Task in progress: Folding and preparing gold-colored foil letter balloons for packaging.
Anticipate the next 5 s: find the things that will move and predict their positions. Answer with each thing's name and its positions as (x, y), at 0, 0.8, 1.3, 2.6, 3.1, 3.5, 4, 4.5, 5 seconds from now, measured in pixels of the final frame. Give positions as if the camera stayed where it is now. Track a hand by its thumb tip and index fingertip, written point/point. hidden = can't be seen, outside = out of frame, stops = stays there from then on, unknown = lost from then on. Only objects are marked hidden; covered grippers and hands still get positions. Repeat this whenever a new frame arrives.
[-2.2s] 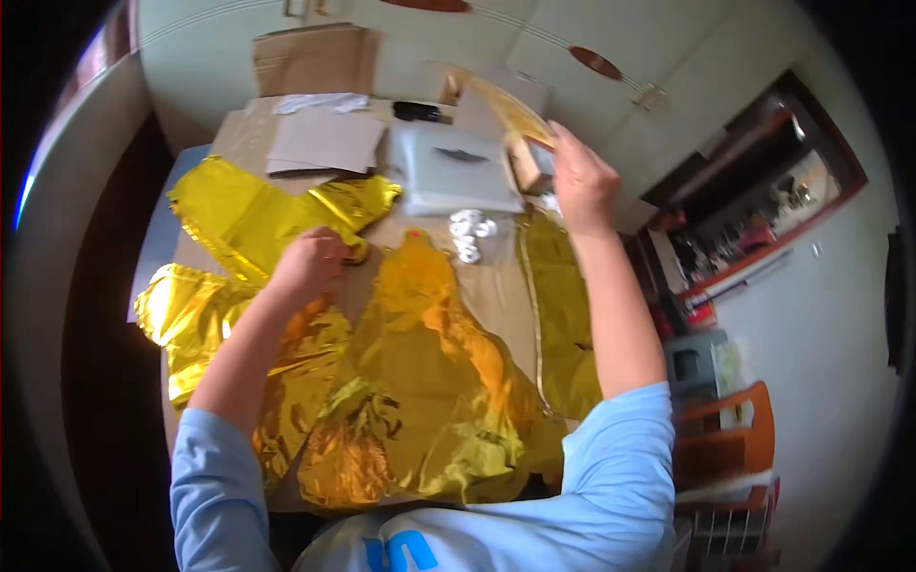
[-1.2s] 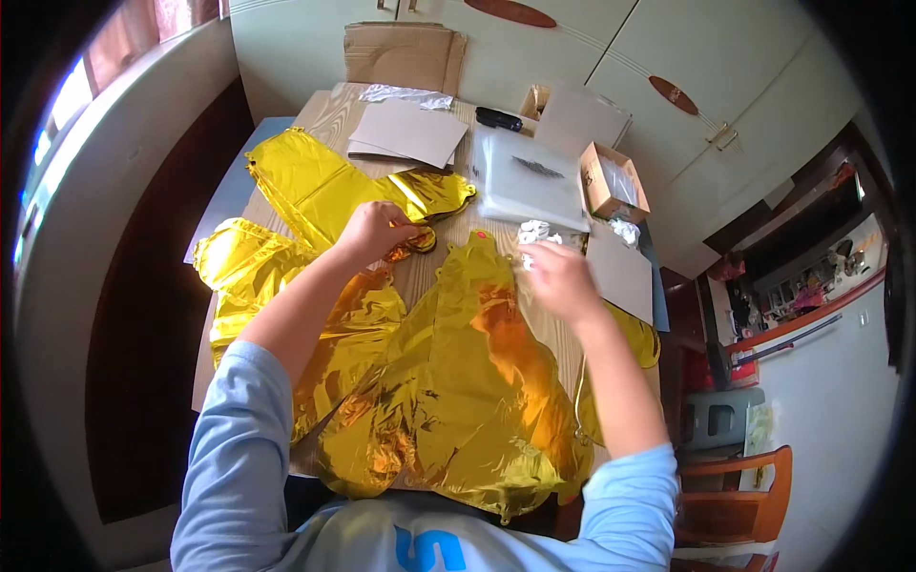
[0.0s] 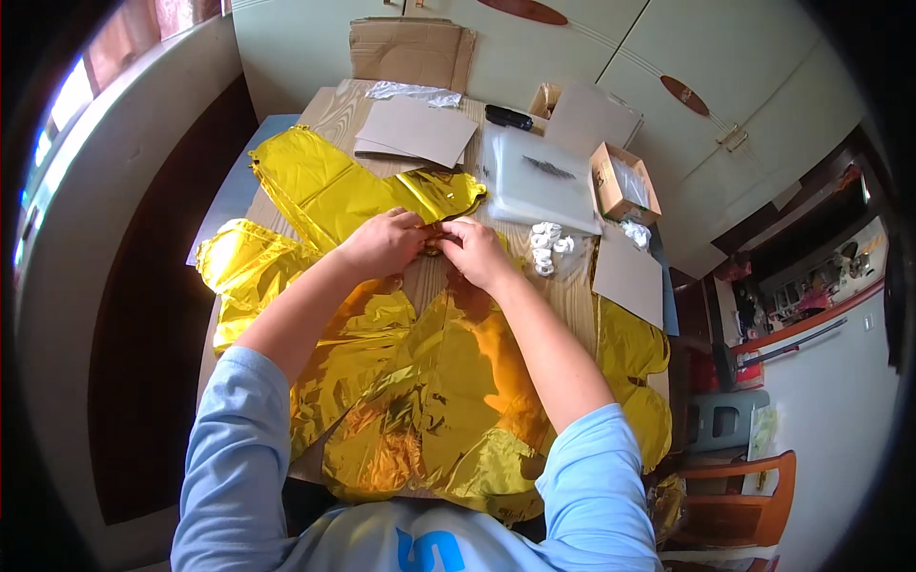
gold foil letter balloon: (343, 194) (339, 188) (317, 125) (563, 267) (493, 392) (488, 415) (472, 416) (476, 416) (482, 416)
left hand: (412, 247)/(426, 236) (402, 210)/(403, 182) (300, 88)/(296, 90) (426, 454)/(442, 422) (432, 471)/(445, 438) (422, 462)/(432, 436) (408, 437)/(416, 424) (429, 453)/(450, 430) (427, 458)/(445, 439)
right hand: (440, 242)/(440, 228) (427, 248)/(428, 240) (388, 241)/(387, 223) (745, 222)/(737, 197) (515, 495)/(514, 479) (512, 516)/(509, 501) (501, 514)/(497, 499) (495, 513)/(493, 500) (528, 511)/(508, 503)

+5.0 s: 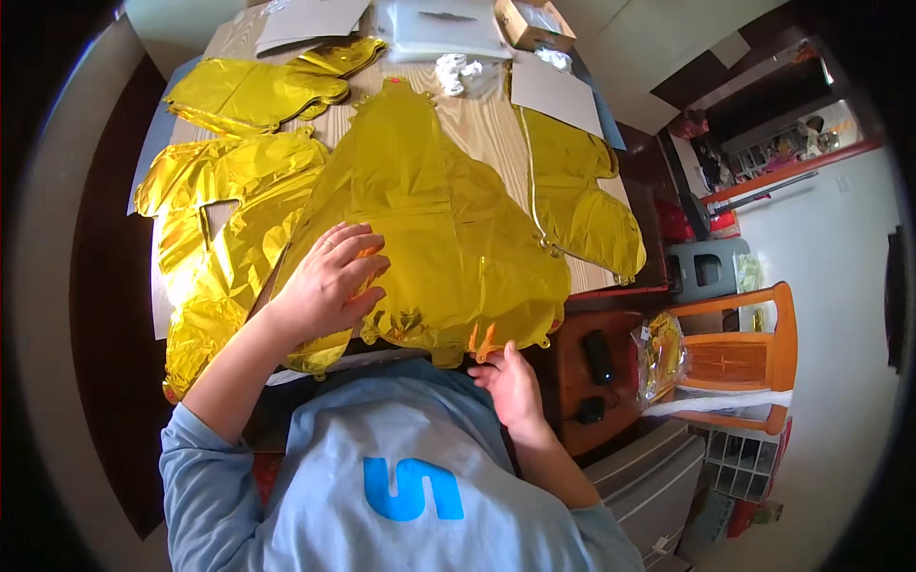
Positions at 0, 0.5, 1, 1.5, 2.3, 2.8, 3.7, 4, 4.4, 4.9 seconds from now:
gold foil letter balloon: (418, 229) (417, 223) (413, 212) (411, 202) stops
left hand: (374, 292)/(385, 263) (384, 288)/(392, 256) (415, 296)/(439, 262) (404, 300)/(431, 258) (378, 323)/(416, 261) (380, 308)/(419, 264) (434, 297)/(463, 273) stops
right hand: (507, 344)/(486, 343) (502, 325)/(498, 315) (506, 318)/(512, 303) (460, 336)/(463, 318) (472, 352)/(460, 320) (474, 317)/(461, 285) (473, 319)/(460, 294) (474, 340)/(467, 323) (483, 343)/(484, 340) (460, 333)/(473, 363)

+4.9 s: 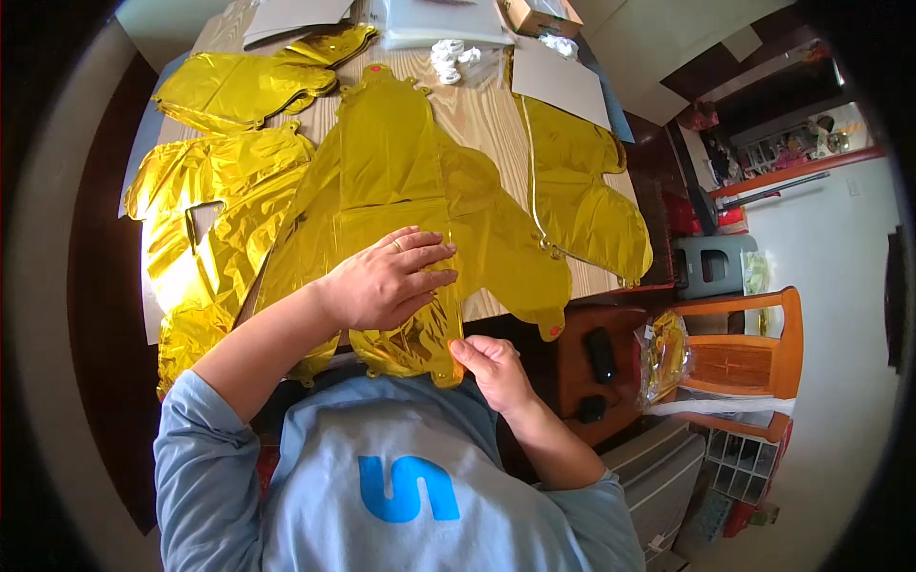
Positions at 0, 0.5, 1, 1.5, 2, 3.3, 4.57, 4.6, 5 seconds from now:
gold foil letter balloon: (396, 206) (406, 230) stops
A-shaped gold foil balloon bundle: (479, 222) (479, 222) (463, 201) (434, 198) (422, 196) hidden (436, 222) (437, 220) (438, 213)
left hand: (424, 298)/(454, 276) (382, 238)/(394, 201) (389, 242)/(397, 205) (391, 242)/(401, 205) (390, 243)/(402, 204) (314, 290)/(321, 253) (408, 255)/(406, 193) (430, 253)/(427, 189) (425, 289)/(420, 205)
right hand: (452, 338)/(466, 369) (499, 279)/(510, 290) (469, 165)/(484, 165) (456, 185)/(446, 162) (438, 197)/(429, 160) unknown

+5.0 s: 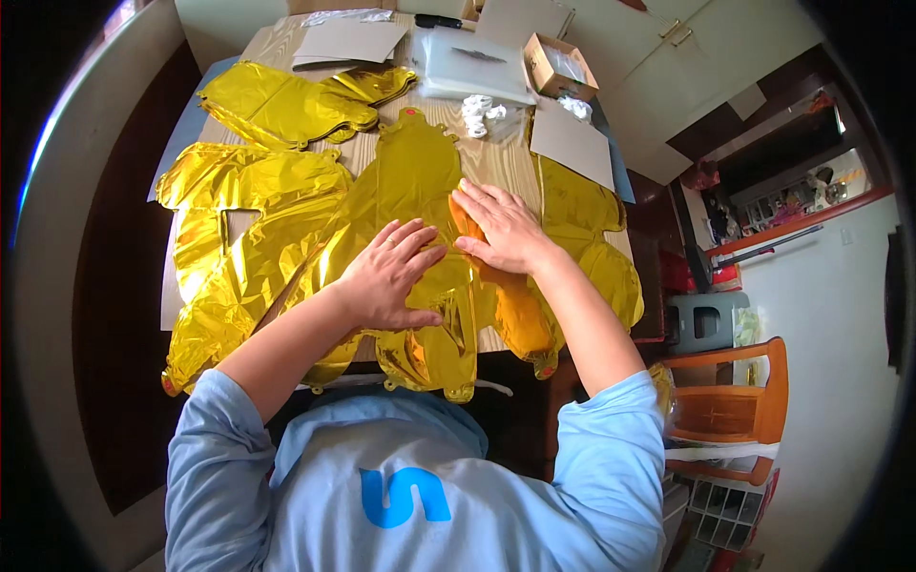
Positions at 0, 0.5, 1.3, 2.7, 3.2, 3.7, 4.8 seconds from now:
A-shaped gold foil balloon bundle: (458, 255) (478, 248) (457, 241) (457, 253) (457, 254) (447, 235) (446, 259)
right hand: (460, 238)/(460, 189) (562, 351)/(555, 366) (478, 262)/(473, 240) (473, 275)/(466, 247) stops

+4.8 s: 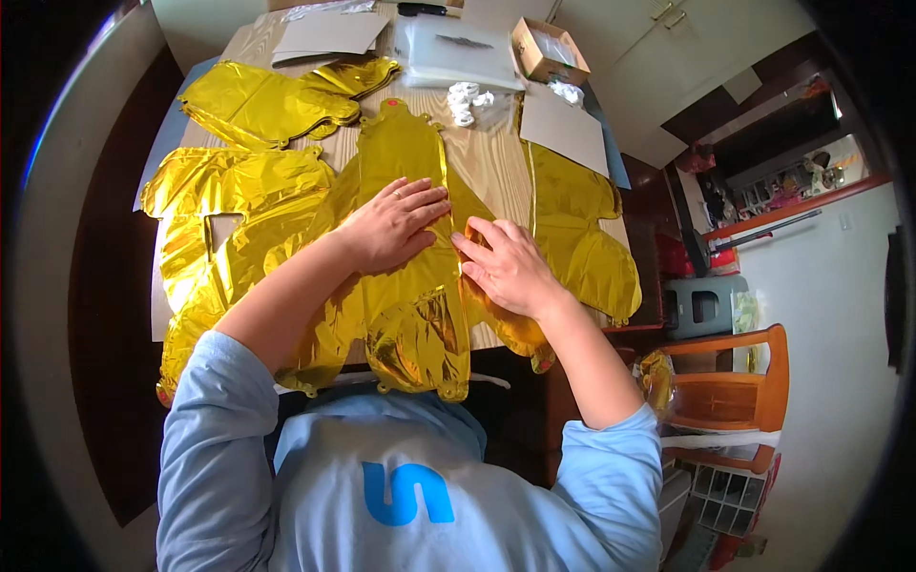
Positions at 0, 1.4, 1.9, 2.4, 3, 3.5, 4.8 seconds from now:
A-shaped gold foil balloon bundle: (437, 255) (418, 240) (417, 225) (417, 233) (412, 241) (445, 252) (423, 252)
left hand: (430, 239)/(447, 202) (373, 195)/(359, 155) (382, 184)/(367, 145) (364, 268)/(362, 222) (353, 294)/(356, 258) (422, 321)/(421, 233) (383, 305)/(410, 243)
right hand: (468, 266)/(458, 238) (458, 217)/(459, 188) (444, 178)/(441, 154) (463, 245)/(457, 218) (463, 243)/(455, 214) (538, 293)/(549, 291) (417, 378)/(418, 368)

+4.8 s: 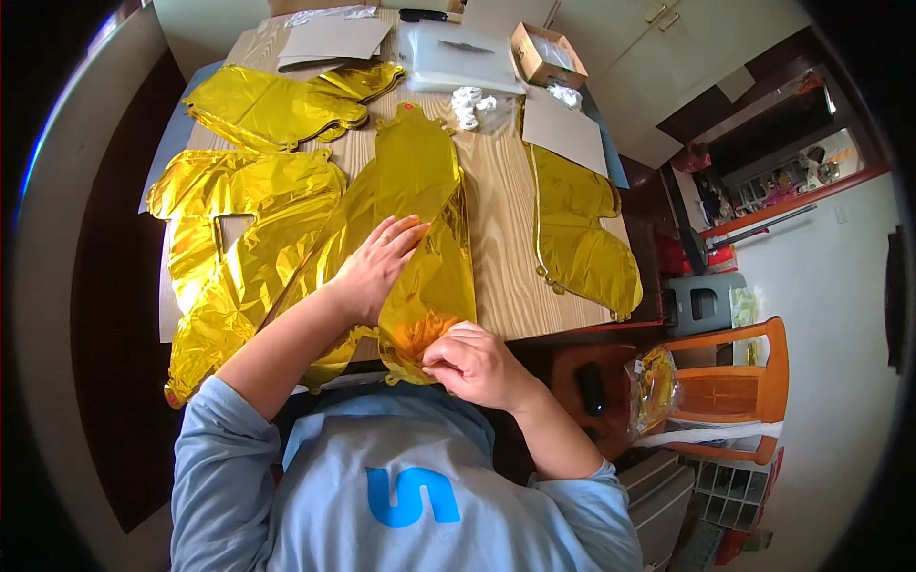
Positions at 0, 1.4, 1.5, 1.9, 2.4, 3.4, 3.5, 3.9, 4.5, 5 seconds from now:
A-shaped gold foil balloon bundle: (432, 250) (424, 261) (422, 262) (422, 263) (419, 259) (417, 267) (415, 262) (420, 263) (404, 260) (423, 249)
left hand: (391, 304)/(418, 242) (392, 261)/(405, 225) (393, 261)/(406, 225) (392, 261)/(407, 225) (392, 258)/(406, 223) (464, 228)/(466, 190) (463, 213)/(464, 177) (423, 198)/(419, 150) (318, 378)/(328, 374) (420, 380)/(421, 362)
right hand: (429, 372)/(430, 362) (451, 262)/(456, 221) unknown

